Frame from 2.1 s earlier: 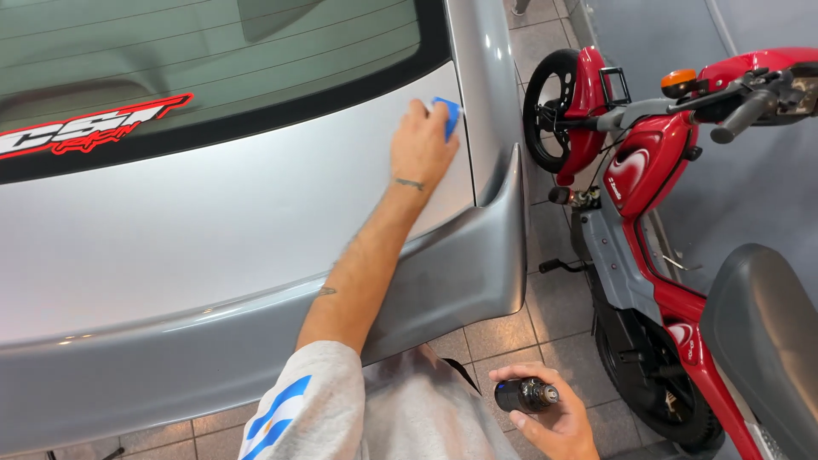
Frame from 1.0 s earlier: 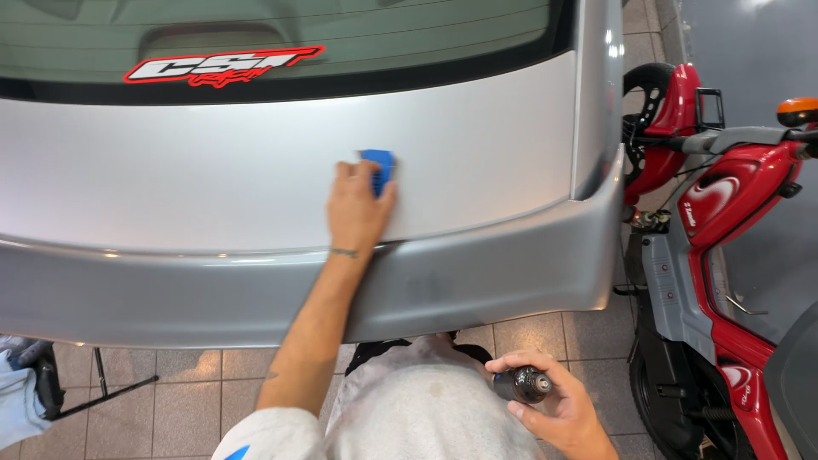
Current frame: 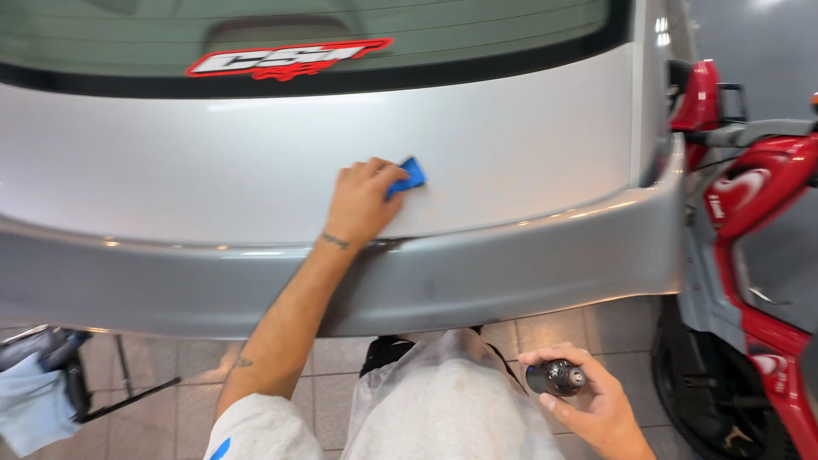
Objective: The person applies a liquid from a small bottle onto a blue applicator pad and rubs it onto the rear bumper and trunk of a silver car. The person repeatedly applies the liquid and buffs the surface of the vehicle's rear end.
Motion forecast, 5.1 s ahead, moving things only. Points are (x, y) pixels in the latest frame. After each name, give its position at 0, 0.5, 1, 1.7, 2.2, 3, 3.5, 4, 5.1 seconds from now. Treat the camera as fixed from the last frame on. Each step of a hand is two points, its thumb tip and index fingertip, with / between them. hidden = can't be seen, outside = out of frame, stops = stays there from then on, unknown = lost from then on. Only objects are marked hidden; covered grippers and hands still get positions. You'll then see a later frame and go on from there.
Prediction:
blue applicator pad with grey cloth: (404, 178) (354, 209) (606, 183) (422, 219) (178, 224) (49, 182) (36, 129) (56, 86) (190, 104)
small dark bottle: (555, 377) (497, 384) (585, 394) (442, 371) (236, 378) (186, 354) (202, 356) (214, 366) (281, 358)
left hand: (393, 198)/(404, 178) (351, 226)/(355, 212) (589, 191)/(591, 187) (407, 220)/(417, 214) (170, 235)/(181, 207) (35, 193)/(53, 170) (20, 138)/(38, 116) (38, 94)/(29, 90) (199, 113)/(173, 100)
right hand: (541, 397)/(537, 357) (484, 404)/(481, 364) (567, 408)/(573, 373) (431, 389)/(434, 349) (226, 398)/(232, 356) (185, 375)/(182, 331) (196, 378)/(202, 333) (203, 387)/(218, 342) (268, 375)/(281, 337)

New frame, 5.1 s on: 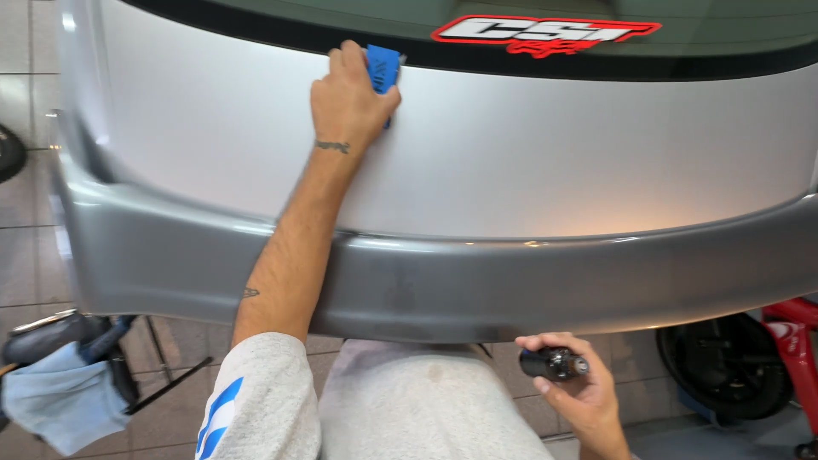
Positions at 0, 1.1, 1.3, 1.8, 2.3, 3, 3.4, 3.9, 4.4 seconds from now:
blue applicator pad with grey cloth: (382, 72) (282, 106) (163, 117) (375, 391) outside outside outside outside outside
small dark bottle: (552, 364) (520, 364) (489, 379) (477, 442) outside outside outside outside outside
left hand: (390, 84)/(362, 65) (292, 116)/(263, 103) (173, 119)/(148, 109) (350, 403)/(366, 374) outside outside outside outside outside
right hand: (535, 380)/(545, 343) (508, 380)/(509, 345) (476, 397)/(479, 359) (468, 453)/(467, 419) outside outside outside outside outside

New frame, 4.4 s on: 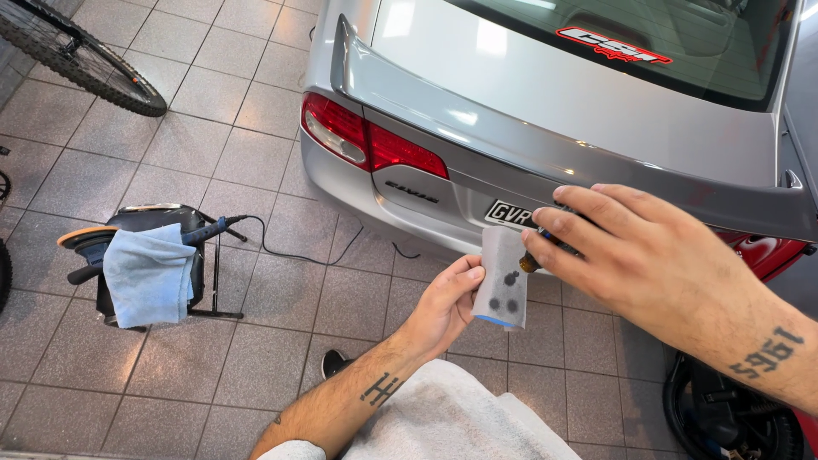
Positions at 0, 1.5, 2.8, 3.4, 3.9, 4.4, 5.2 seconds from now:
blue applicator pad with grey cloth: (501, 276) (504, 239) (348, 65) (347, 29) (368, 49) (442, 102) (412, 85)
small dark bottle: (546, 245) (550, 225) (470, 237) (466, 245) (470, 246) (530, 271) (529, 270)
left hand: (481, 271)/(499, 266) (487, 230)/(501, 226) (346, 78)/(346, 69) (347, 35)/(347, 30) (366, 52)/(365, 49) (444, 106)/(435, 98) (408, 86)/(413, 87)
right hand: (567, 254)/(534, 235) (533, 248)/(545, 208) (456, 251)/(469, 228) (455, 257)/(466, 233) (459, 258)/(471, 236) (520, 280)/(526, 258) (520, 282)/(526, 259)

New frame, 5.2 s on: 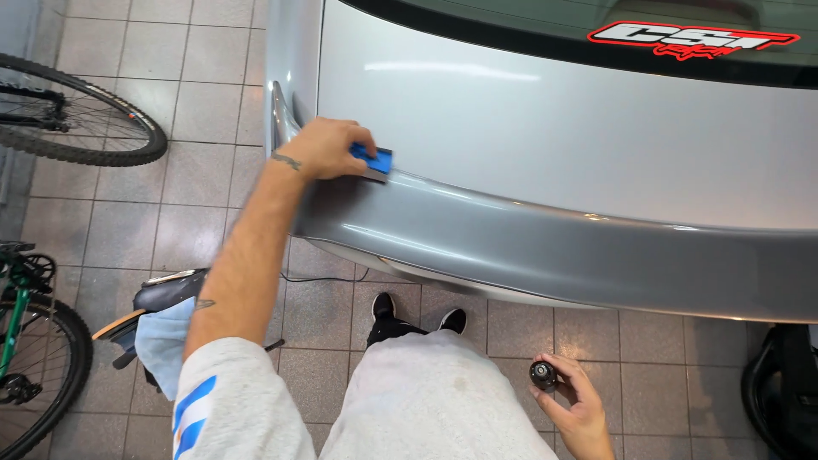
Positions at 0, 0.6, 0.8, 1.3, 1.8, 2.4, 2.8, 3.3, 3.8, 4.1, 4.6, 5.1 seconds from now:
blue applicator pad with grey cloth: (372, 161) (415, 193) (328, 154) (483, 247) (295, 153) (365, 241) (548, 276) (357, 226) (334, 148) (429, 183) (597, 207) (674, 241)
small dark bottle: (544, 376) (538, 367) (534, 363) (537, 362) (512, 359) (544, 374) (659, 419) (675, 408) (648, 381) (637, 380) (687, 402) (712, 382)
left hand: (365, 168)/(376, 159) (417, 206)/(409, 193) (336, 170)/(324, 154) (479, 260)/(469, 243) (299, 171)/(292, 159) (379, 255)/(362, 242) (560, 293)/(543, 274) (364, 237)/(352, 224) (336, 166)/(332, 150) (419, 188)/(431, 178) (599, 211)/(596, 203) (661, 253)/(673, 237)
right hand: (534, 392)/(542, 359) (527, 385)/(535, 353) (523, 381)/(530, 347) (528, 380)/(533, 347) (505, 378)/(507, 344) (539, 395)/(540, 360) (649, 438)/(650, 400) (661, 428)/(664, 390) (637, 401)/(642, 364) (626, 399)/(632, 363) (673, 418)/(682, 386) (703, 400)/(708, 366)

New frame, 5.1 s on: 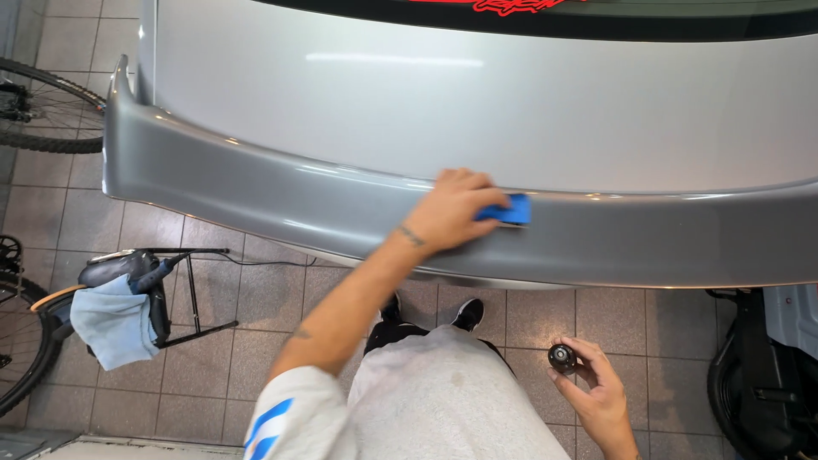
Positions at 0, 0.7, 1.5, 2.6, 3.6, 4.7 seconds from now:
blue applicator pad with grey cloth: (506, 210) (477, 209) (296, 230) (308, 232) (550, 282) (594, 239)
small dark bottle: (562, 358) (552, 352) (541, 348) (568, 355) (751, 395) (797, 381)
left hand: (494, 222)/(506, 205) (481, 227)/(473, 213) (314, 239)/(296, 229) (333, 235)/(312, 234) (576, 288)/(548, 291) (598, 255)/(591, 243)
right hand: (551, 376)/(561, 341) (541, 369)/(548, 337) (531, 365)/(534, 333) (560, 375)/(560, 341) (738, 411)/(737, 378) (785, 398)/(785, 363)

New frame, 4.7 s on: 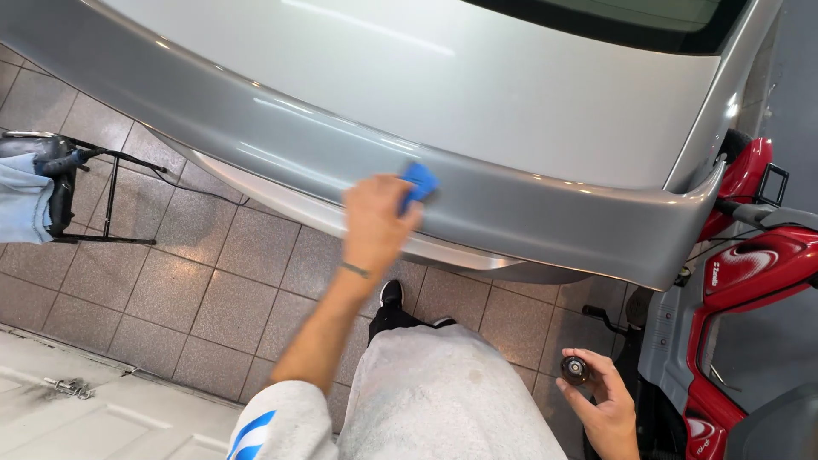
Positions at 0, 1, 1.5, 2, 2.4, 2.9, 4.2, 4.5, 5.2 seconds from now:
blue applicator pad with grey cloth: (415, 187) (438, 150) (655, 192) (692, 202) (666, 234) hidden (527, 188) (464, 181) (515, 233)
small dark bottle: (575, 371) (544, 378) (624, 410) (696, 422) (703, 421) (706, 427) (683, 368) (681, 371) (663, 338)
left hand: (416, 203)/(412, 189) (429, 157)/(439, 147) (652, 200)/(645, 189) (681, 202)/(679, 200) (664, 226)/(658, 222) (674, 220)/(664, 218) (528, 202)/(518, 184) (475, 194)/(459, 180) (517, 252)/(506, 238)
right hand: (561, 383)/(572, 353) (529, 388)/(545, 361) (608, 415)/(627, 394) (678, 425)/(698, 407) (687, 424)/(704, 406) (688, 431)/(705, 413) (668, 379)/(679, 352) (665, 382)/(678, 355) (650, 353)/(657, 322)

